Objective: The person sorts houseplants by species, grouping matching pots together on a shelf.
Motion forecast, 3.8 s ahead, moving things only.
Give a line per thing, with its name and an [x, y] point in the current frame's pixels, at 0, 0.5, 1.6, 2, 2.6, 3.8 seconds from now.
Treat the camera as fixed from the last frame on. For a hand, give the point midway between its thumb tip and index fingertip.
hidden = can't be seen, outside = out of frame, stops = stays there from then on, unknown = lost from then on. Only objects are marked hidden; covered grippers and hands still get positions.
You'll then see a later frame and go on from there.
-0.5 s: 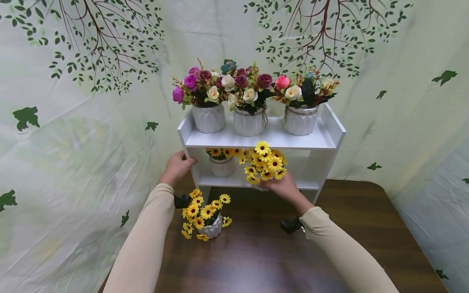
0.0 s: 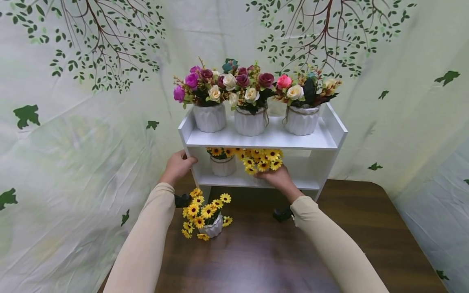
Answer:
white pot of sparser yellow daisies: [207, 217] [207, 217] [207, 217] [207, 217] [206, 215] [248, 217]
right hand: [252, 167] [252, 167] [231, 216] [220, 220] [203, 217] [238, 220]

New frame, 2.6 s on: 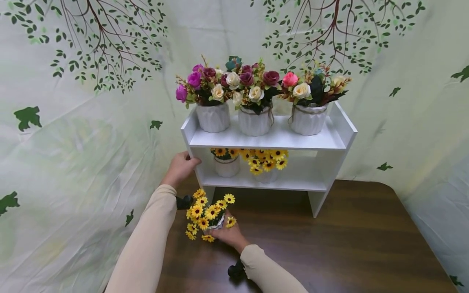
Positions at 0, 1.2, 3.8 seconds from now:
white pot of sparser yellow daisies: [210, 216] [252, 219] [312, 166]
right hand: [207, 218] [242, 222] [302, 167]

